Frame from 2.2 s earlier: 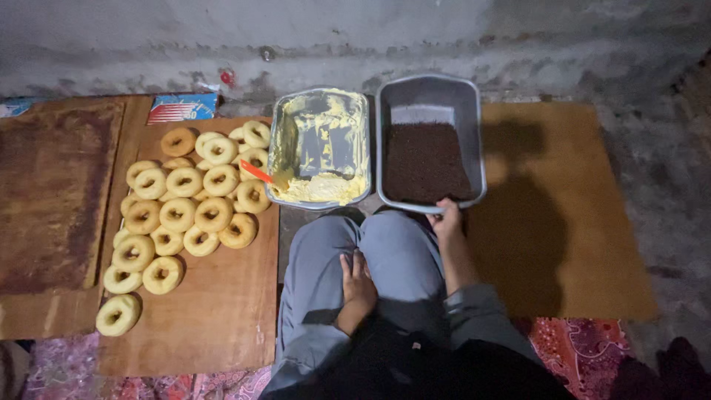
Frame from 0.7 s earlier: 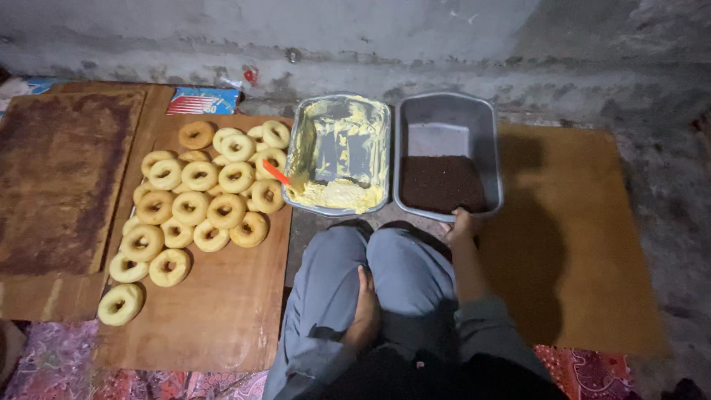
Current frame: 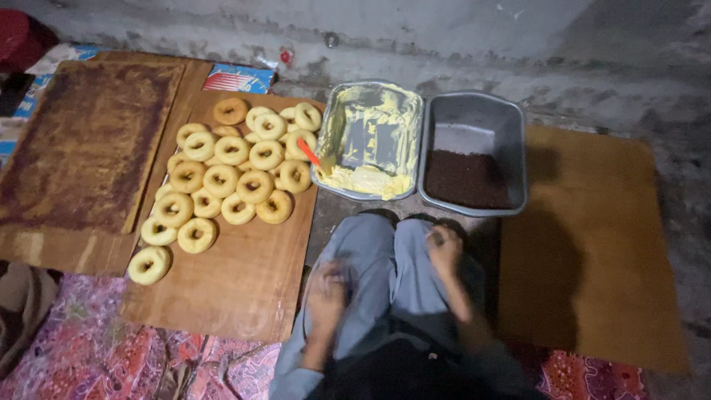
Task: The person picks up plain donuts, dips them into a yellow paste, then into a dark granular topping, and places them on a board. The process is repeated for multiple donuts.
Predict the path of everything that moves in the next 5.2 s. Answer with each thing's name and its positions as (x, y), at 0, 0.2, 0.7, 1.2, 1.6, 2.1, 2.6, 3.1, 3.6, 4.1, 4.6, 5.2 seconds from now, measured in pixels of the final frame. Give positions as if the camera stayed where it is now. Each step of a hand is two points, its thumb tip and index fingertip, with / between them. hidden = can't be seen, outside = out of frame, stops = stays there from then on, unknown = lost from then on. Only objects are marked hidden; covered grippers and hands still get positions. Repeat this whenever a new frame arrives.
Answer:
reddish-brown wooden board: (228, 211) (228, 211) (218, 228) (220, 235) stops
golden ring donut: (173, 209) (173, 209) (173, 209) (173, 209) (173, 209) (173, 209) (173, 209) (205, 248) (333, 247) (343, 163) (341, 160) (350, 178)
pale ring donut: (159, 230) (159, 230) (159, 230) (159, 230) (133, 261) (174, 264) (233, 270) (233, 270) (358, 249) (324, 234) (326, 228) (332, 230)
pale ring donut: (149, 264) (149, 264) (149, 264) (149, 264) (149, 264) (154, 301) (239, 313) stops
golden ring donut: (197, 234) (197, 234) (197, 234) (197, 234) (180, 267) (210, 278) (272, 284) stops
left hand: (328, 285)/(329, 276) (226, 319)/(230, 320) (217, 341)/(224, 345) (169, 276)/(119, 293) (185, 266)/(158, 252) (213, 275)/(170, 267) (223, 262)/(206, 265) (216, 254)/(193, 257) (337, 255)/(331, 237) (298, 225)/(320, 218) (302, 221)/(320, 209) (304, 227)/(326, 216)
right hand: (430, 231)/(437, 221) (408, 252)/(419, 232) (412, 249)/(420, 230) (409, 253)/(420, 234) (409, 247)/(417, 232) (409, 246)/(417, 233) (408, 245)/(416, 232) (407, 245)/(415, 232) (368, 243)/(364, 238) (350, 199)/(342, 186) (346, 193)/(340, 182) (347, 198)/(344, 187)

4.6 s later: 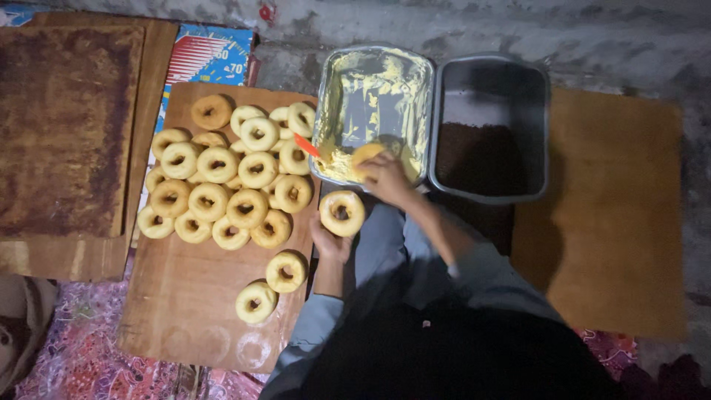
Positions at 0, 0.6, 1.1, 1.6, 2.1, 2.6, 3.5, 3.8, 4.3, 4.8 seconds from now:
golden ring donut: (370, 160) (381, 182) (398, 262) (434, 258) (440, 244) (486, 164) (566, 321) (566, 319) (558, 315) (578, 336)
pale ring donut: (341, 212) (349, 215) (363, 217) (387, 219) (378, 228) (381, 245) (382, 238) (386, 241) stops
left hand: (316, 211)/(336, 196) (320, 219)/(343, 205) (347, 216)/(375, 208) (375, 232)/(394, 213) (356, 226)/(384, 214) (360, 237)/(385, 230) (366, 236)/(390, 232) (372, 238)/(397, 235) (371, 238)/(395, 235) (376, 237)/(401, 232)
right hand: (365, 180)/(358, 167) (366, 185)/(362, 173) (397, 259)/(390, 245) (412, 250)/(420, 221) (425, 266)/(419, 236) (473, 165)/(474, 157) (583, 337)/(576, 320) (589, 336)/(579, 321) (590, 337)/(575, 329) (619, 334)/(605, 312)

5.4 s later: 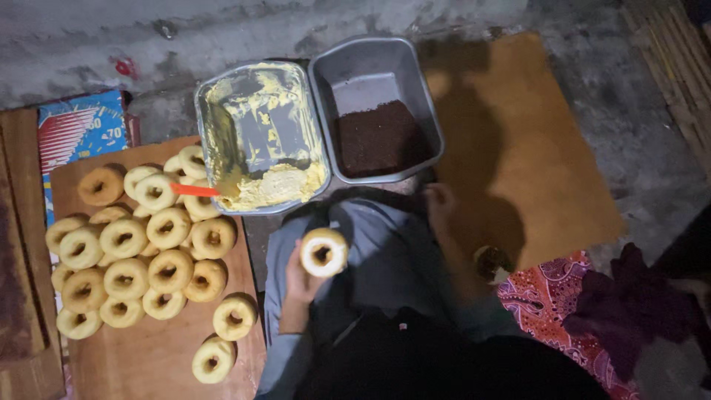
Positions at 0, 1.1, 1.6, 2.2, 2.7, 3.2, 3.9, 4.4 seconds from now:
pale ring donut: (323, 252) (311, 258) (326, 253) (379, 133) (410, 149) (536, 248) (513, 239) (513, 239)
pale ring donut: (213, 361) (213, 361) (213, 361) (213, 361) (213, 361) (213, 361) (206, 361) (230, 308)
left hand: (296, 242)/(321, 237) (284, 248)/(308, 236) (303, 240)/(321, 228) (297, 236)/(311, 225) (304, 238)/(316, 225) (306, 237)/(318, 224) (192, 349)/(185, 361) (227, 306)/(209, 316)
right hand: (428, 186)/(429, 181) (439, 175)/(445, 161) (491, 211)/(497, 206) (374, 132)/(376, 121) (433, 142)/(420, 138) (560, 253)/(552, 240) (535, 238)/(532, 236) (454, 192)/(467, 182)

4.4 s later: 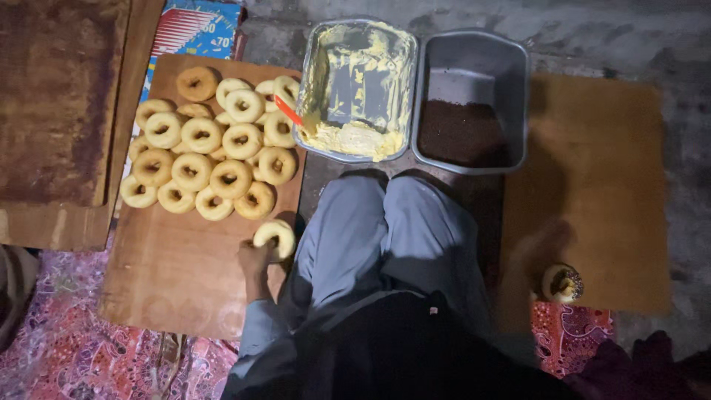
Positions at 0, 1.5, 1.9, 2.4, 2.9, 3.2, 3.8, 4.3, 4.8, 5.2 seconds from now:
pale ring donut: (274, 238) (352, 144) (364, 140) (366, 172) (387, 203) (393, 201) (424, 171) (469, 130) (468, 152) (608, 259)
golden ring donut: hidden (326, 183) (332, 188) (351, 198) (366, 203) (375, 202) (392, 199) (370, 211) stops
left hand: (273, 235)/(254, 236) (301, 185)/(320, 172) (311, 195)/(328, 178) (326, 185)/(351, 175) (344, 191)/(371, 183) (357, 192)/(379, 182) (365, 192)/(388, 183) (345, 205)/(367, 197) (344, 208)/(367, 200) (346, 202)/(369, 195)
right hand: (535, 212)/(551, 207) (339, 164)/(336, 152) (350, 155)/(347, 140) (370, 200)/(367, 169) (399, 230)/(382, 208) (405, 230)/(402, 210) (413, 202)/(419, 176) (466, 131)/(466, 117) (496, 143)/(487, 137) (622, 260)/(623, 250)

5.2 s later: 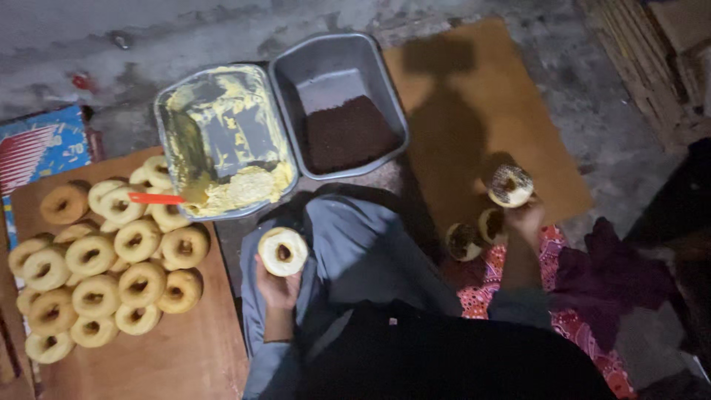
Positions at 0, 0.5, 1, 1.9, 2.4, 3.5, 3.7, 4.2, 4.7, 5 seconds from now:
pale ring donut: (510, 186) (538, 220) (536, 210) stops
golden ring donut: (282, 251) (288, 252) (346, 258) (334, 167) (362, 155) (492, 168) (570, 202) (586, 201) (580, 190) (587, 191)
left hand: (255, 256)/(276, 237) (260, 255)/(282, 235) (319, 246)/(342, 240) (271, 243)/(250, 237) (264, 232)/(222, 216) (255, 231)/(216, 242) (253, 231)/(225, 234) (250, 231)/(231, 238) stops
right hand: (511, 188)/(508, 178) (553, 216)/(551, 216) (456, 199)/(470, 184) (363, 161)/(347, 151) (386, 143)/(371, 141) (518, 172)/(506, 159) (596, 207)/(583, 188) (606, 208)/(599, 200) (587, 191)/(595, 189) (512, 211)/(532, 201)

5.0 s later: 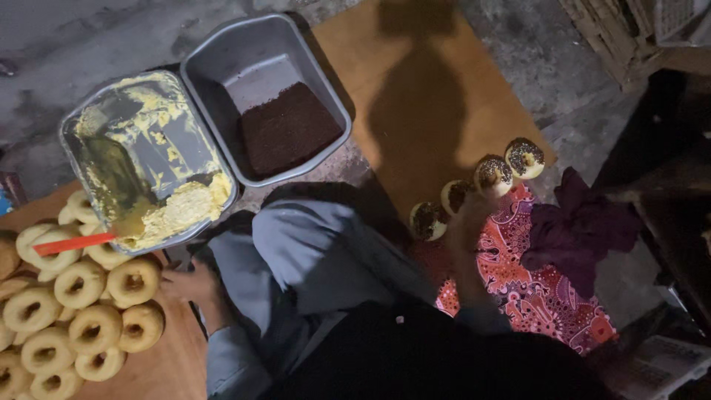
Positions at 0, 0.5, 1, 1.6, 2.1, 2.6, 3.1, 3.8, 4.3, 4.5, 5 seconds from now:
golden ring donut: (524, 159) (524, 159) (524, 159) (534, 149) (529, 152) stops
left hand: (194, 259)/(175, 265) (211, 253)/(208, 249) (212, 266)/(208, 262) (205, 267)/(200, 264) (205, 269)/(200, 266) (202, 272)/(198, 269) (202, 273)/(197, 270) (216, 318)/(206, 316) (194, 366)/(188, 369) outside outside
right hand: (459, 190)/(477, 177) (337, 256)/(333, 231) (483, 169)/(517, 166) (520, 141)/(566, 147) (500, 153)/(557, 157) (481, 161)/(528, 157) (385, 246)/(405, 221) (297, 286)/(284, 253) (312, 268)/(312, 239) (377, 235)/(387, 220) (423, 226)/(435, 223)

